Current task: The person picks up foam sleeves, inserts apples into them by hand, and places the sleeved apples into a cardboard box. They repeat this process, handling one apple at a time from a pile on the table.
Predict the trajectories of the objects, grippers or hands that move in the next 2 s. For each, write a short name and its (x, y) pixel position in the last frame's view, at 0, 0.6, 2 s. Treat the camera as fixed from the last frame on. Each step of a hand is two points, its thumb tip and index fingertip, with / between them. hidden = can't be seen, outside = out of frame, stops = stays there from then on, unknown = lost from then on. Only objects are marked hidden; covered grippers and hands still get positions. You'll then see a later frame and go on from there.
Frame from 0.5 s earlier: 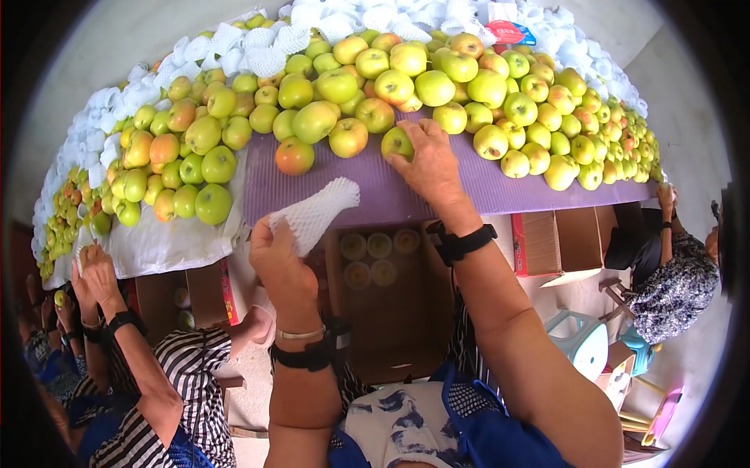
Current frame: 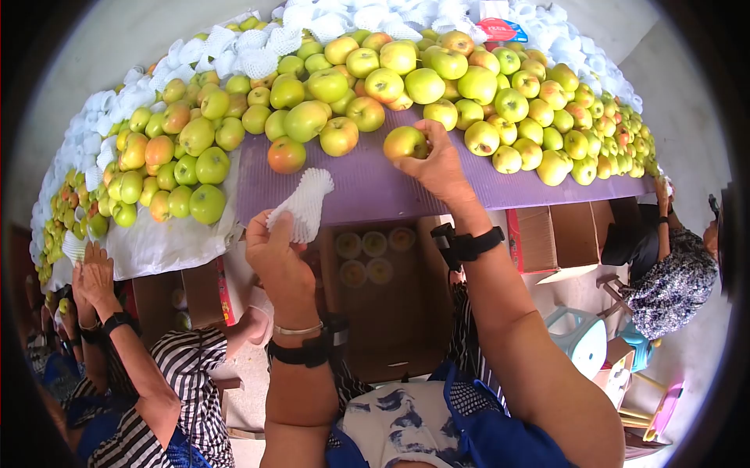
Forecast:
yellow-green apple with a red blush: (405, 145) (429, 149) (363, 229)
left hand: (280, 214)/(278, 208) (288, 213)/(287, 206) (325, 208)/(310, 209)
right hand: (398, 157)/(416, 127) (416, 160)/(439, 129) (394, 236)/(342, 213)

